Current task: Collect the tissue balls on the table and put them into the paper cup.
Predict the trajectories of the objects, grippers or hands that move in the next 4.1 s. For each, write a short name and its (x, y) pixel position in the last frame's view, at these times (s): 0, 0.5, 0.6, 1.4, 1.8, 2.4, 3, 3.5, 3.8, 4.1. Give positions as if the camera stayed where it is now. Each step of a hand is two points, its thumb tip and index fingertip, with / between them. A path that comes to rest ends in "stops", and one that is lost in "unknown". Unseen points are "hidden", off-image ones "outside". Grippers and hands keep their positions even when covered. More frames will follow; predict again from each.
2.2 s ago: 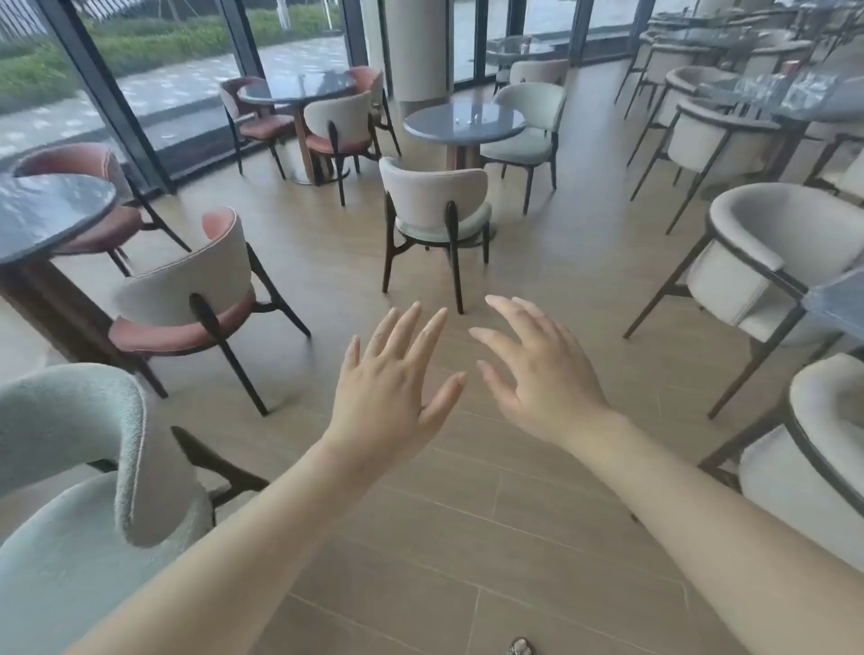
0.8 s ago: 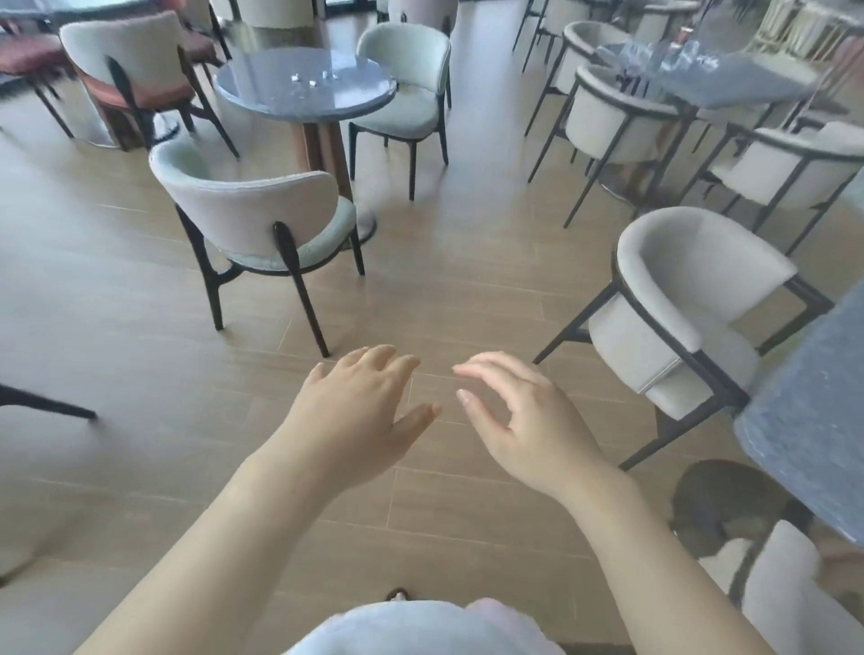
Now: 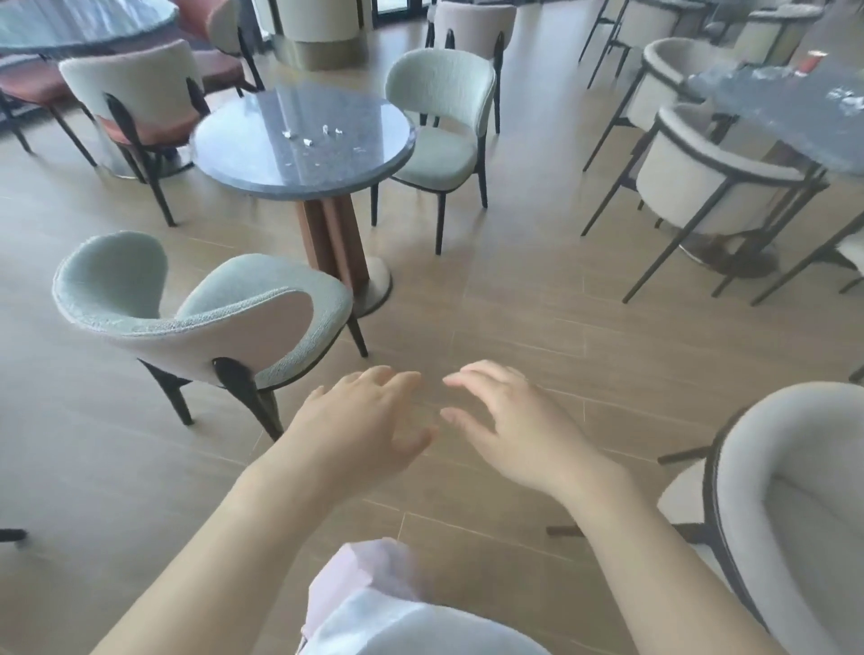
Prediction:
small white tissue ball: (337, 132) (337, 132) (337, 132) (337, 132) (337, 132) (337, 132) (330, 133) (323, 134) (319, 134) hidden
left hand: (442, 415)/(431, 361) (435, 168)/(428, 146) (426, 145)/(419, 124) (408, 111)/(400, 111) (389, 116)/(381, 117) (316, 113)/(313, 113) (310, 146)/(312, 141) (303, 132)/(303, 135) (297, 135)/(296, 134) (297, 140)/(291, 130)
right hand: (443, 407)/(443, 378) (442, 169)/(440, 166) (434, 145)/(434, 143) (412, 93)/(406, 97) (396, 98)/(391, 102) (324, 105)/(321, 111) (328, 119)/(321, 121) (331, 126)/(317, 128) (317, 125)/(307, 124) (316, 131)/(310, 128)

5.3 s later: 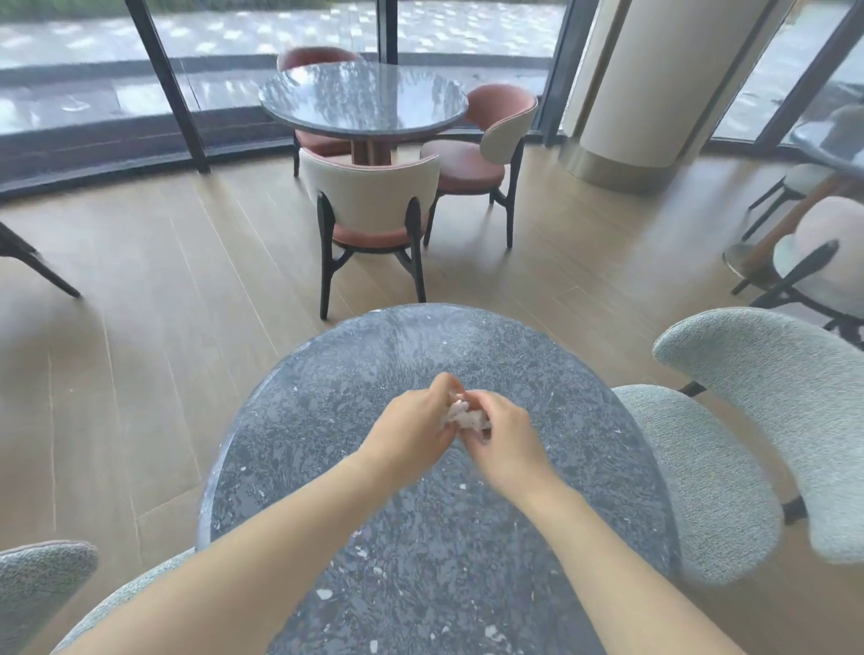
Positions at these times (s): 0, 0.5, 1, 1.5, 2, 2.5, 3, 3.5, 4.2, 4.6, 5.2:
small white tissue ball: (455, 412) (543, 464) outside hidden outside outside outside outside outside outside outside
small white tissue ball: (474, 420) (576, 476) outside hidden outside outside outside outside outside outside outside
left hand: (456, 416)/(457, 388) (557, 469)/(570, 447) outside unknown
right hand: (461, 422)/(454, 401) (565, 478)/(557, 462) outside unknown

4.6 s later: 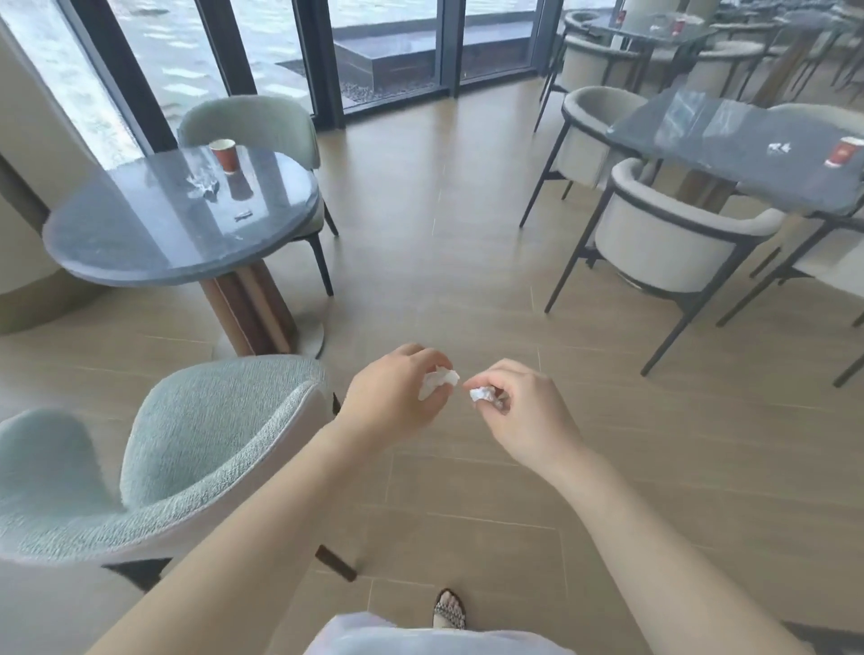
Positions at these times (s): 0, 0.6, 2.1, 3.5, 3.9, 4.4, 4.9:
small white tissue ball: (440, 380) (396, 226) (251, 161) (222, 195) (223, 196) (216, 164) (220, 134)
small white tissue ball: (483, 394) (427, 216) (272, 135) (245, 191) (231, 195) (219, 163) (223, 135)
small twisted tissue scrap: (243, 215) (243, 215) (243, 215) (244, 208) (227, 196) (214, 163) hidden
left hand: (449, 383)/(451, 368) (402, 215)/(401, 209) (254, 147)/(256, 154) (240, 215)/(235, 215) (226, 201)/(212, 200) (216, 169)/(216, 167) (220, 140)/(203, 132)
right hand: (479, 397)/(464, 393) (424, 220)/(415, 215) (268, 142)/(269, 139) (249, 190)/(234, 190) (237, 196)/(215, 195) (222, 167)/(217, 166) (227, 135)/(214, 132)

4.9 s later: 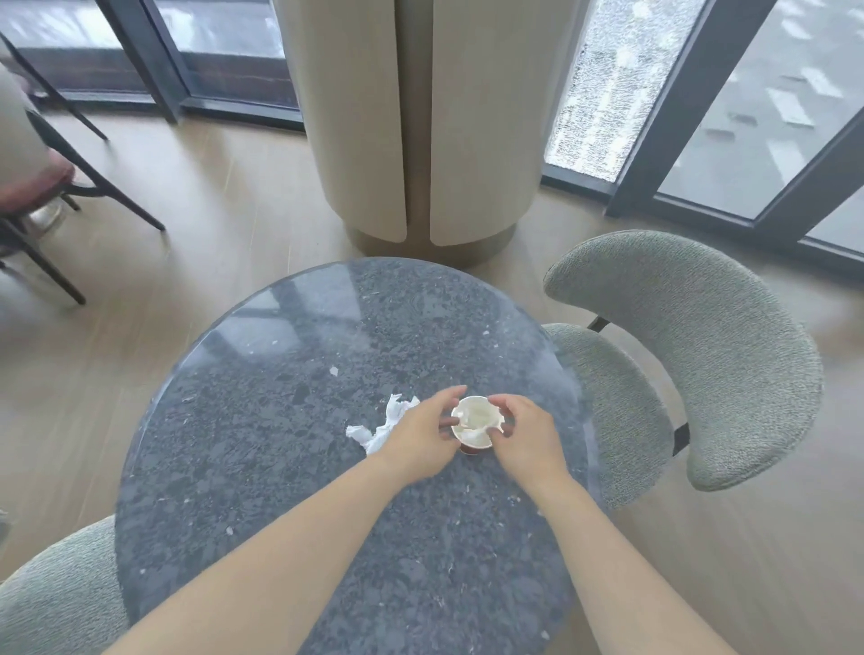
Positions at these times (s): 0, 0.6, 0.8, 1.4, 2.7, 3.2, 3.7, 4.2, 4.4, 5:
large crumpled white tissue: (387, 423) (405, 418) (407, 418) (406, 377) (440, 402) (438, 429) (445, 410) (439, 429) stops
red paper cup: (477, 424) (448, 414) (448, 395) (441, 397) (438, 397) (438, 397) (438, 397) (448, 408) (446, 403) (448, 410)
left hand: (455, 438)/(464, 390) (408, 425)/(420, 414) (397, 435)/(406, 410) (394, 385)/(402, 379) (440, 443)/(440, 410) (437, 414)/(438, 413) (444, 408)/(449, 409) (420, 434)/(436, 406) (426, 419)/(431, 412) (431, 424)/(429, 415)
right hand: (494, 430)/(485, 401) (448, 434)/(448, 406) (445, 417)/(448, 405) (445, 424)/(443, 418) (457, 429)/(441, 409) (451, 422)/(436, 414) (458, 414)/(449, 408) (452, 426)/(434, 423) (459, 430)/(448, 424) (457, 433)/(439, 430)

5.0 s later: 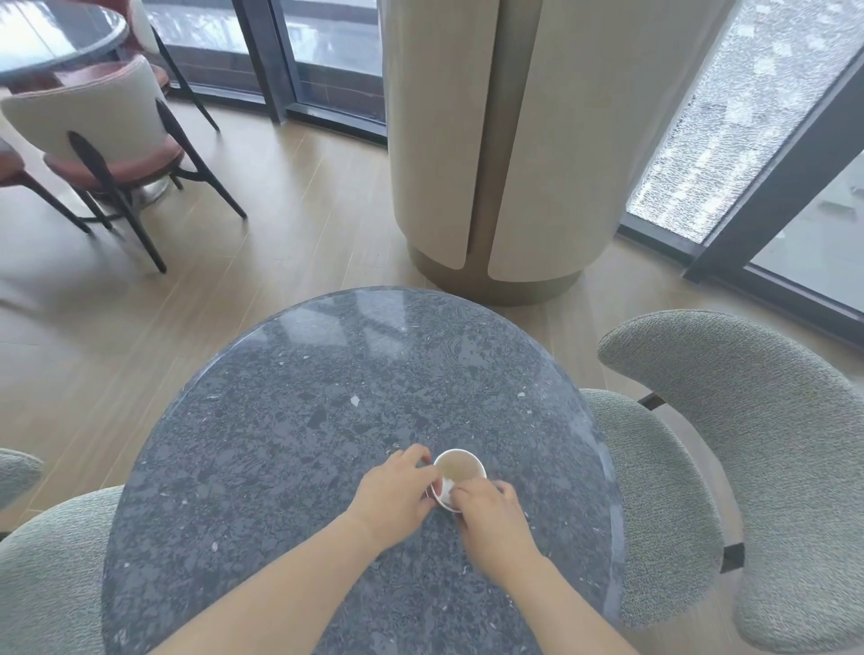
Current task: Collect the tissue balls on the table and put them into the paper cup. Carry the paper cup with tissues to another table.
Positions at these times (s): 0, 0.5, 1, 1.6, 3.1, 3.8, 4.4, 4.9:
large crumpled white tissue: (448, 489) (441, 460) (453, 505) outside hidden hidden hidden hidden
red paper cup: (458, 479) (439, 455) (446, 513) outside hidden hidden hidden hidden
left hand: (437, 491)/(437, 479) (436, 490)/(414, 470) (441, 557)/(462, 459) outside unknown
right hand: (463, 508)/(444, 498) (451, 487)/(444, 466) (452, 555)/(448, 541) outside unknown

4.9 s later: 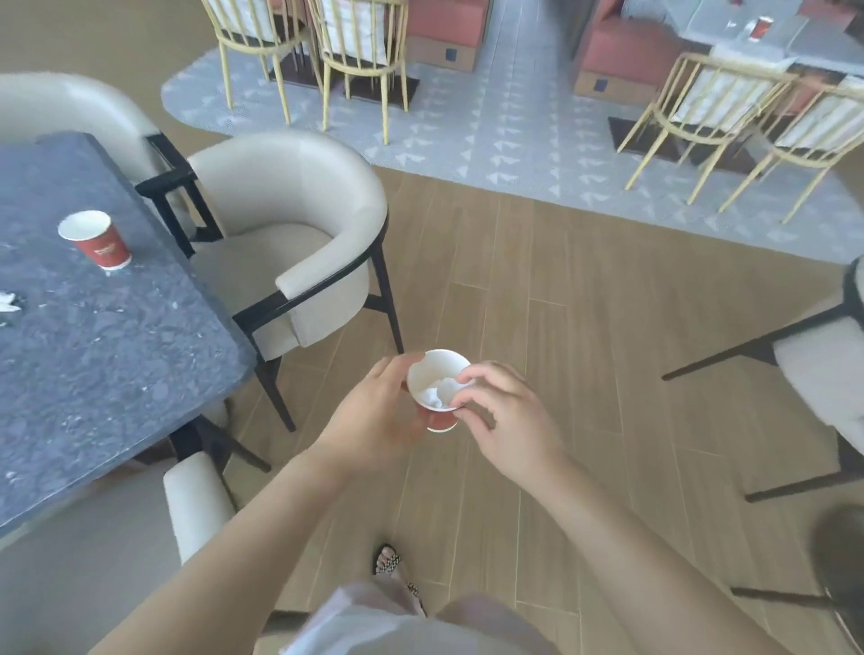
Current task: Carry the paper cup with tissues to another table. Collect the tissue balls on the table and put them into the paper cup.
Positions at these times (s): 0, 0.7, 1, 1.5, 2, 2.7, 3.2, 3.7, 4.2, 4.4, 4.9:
large crumpled white tissue: (440, 393) (259, 237) (185, 244) (71, 272) (44, 293) (51, 290) (51, 290) hidden hidden hidden hidden
red paper cup: (439, 388) (252, 226) (174, 230) (59, 262) (28, 281) (30, 279) (30, 279) (30, 279) (34, 275) (34, 267) (33, 176)
crumpled white tissue ball: outside outside outside outside outside outside (3, 329) (24, 287) hidden hidden hidden
crumpled white tissue ball: (7, 303) (7, 303) (7, 303) (7, 303) (7, 303) (5, 304) (28, 309) (47, 279) hidden hidden hidden
left hand: (448, 415)/(429, 355) (254, 237)/(230, 201) (179, 243)/(140, 214) (55, 282)/(17, 254) (27, 339)/outside outside outside (13, 274)/outside (55, 266)/(5, 250) (48, 259)/(8, 240) (50, 181)/(6, 139)
right hand: (461, 407)/(460, 410) (276, 228)/(273, 224) (203, 229)/(200, 225) (89, 251)/(80, 252) (47, 269)/(44, 277) outside outside (19, 252)/outside (71, 225)/(52, 221) (84, 224)/(60, 214) (103, 215)/(72, 191)

